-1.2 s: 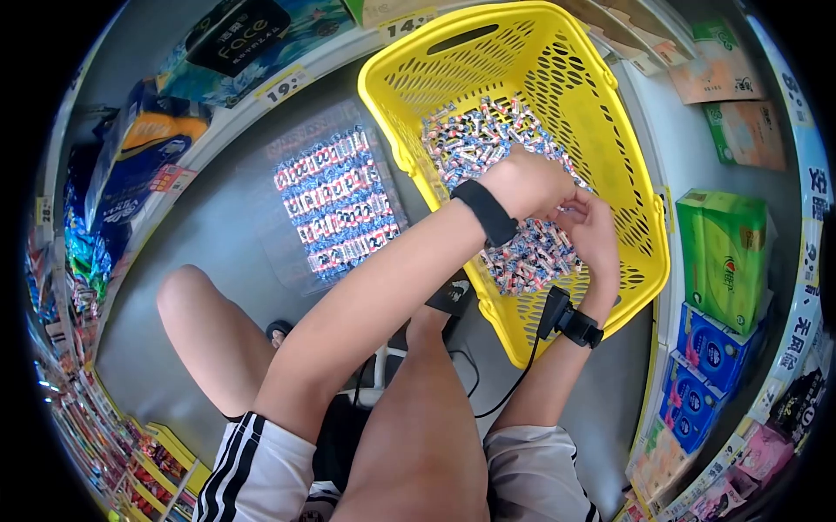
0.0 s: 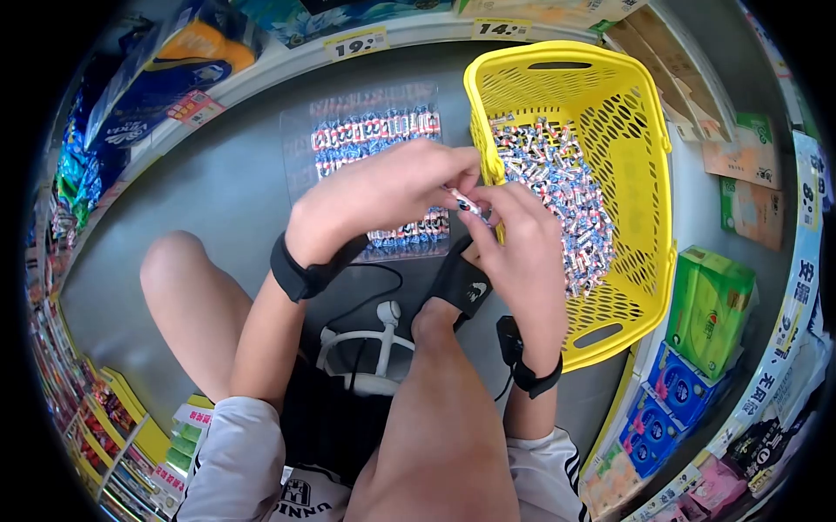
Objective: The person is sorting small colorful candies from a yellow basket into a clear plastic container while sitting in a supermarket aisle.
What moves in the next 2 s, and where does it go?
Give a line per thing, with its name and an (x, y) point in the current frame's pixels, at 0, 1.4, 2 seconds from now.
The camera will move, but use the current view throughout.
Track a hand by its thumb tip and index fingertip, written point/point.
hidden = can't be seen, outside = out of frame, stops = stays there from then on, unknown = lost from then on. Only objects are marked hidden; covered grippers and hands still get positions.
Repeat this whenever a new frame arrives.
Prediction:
small bunch of wrapped candies: (468, 205) (406, 151) (400, 154)
left hand: (449, 197)/(458, 179) (379, 160)/(398, 144) (373, 174)/(395, 159)
right hand: (472, 214)/(478, 195) (405, 162)/(413, 159) (399, 182)/(413, 148)

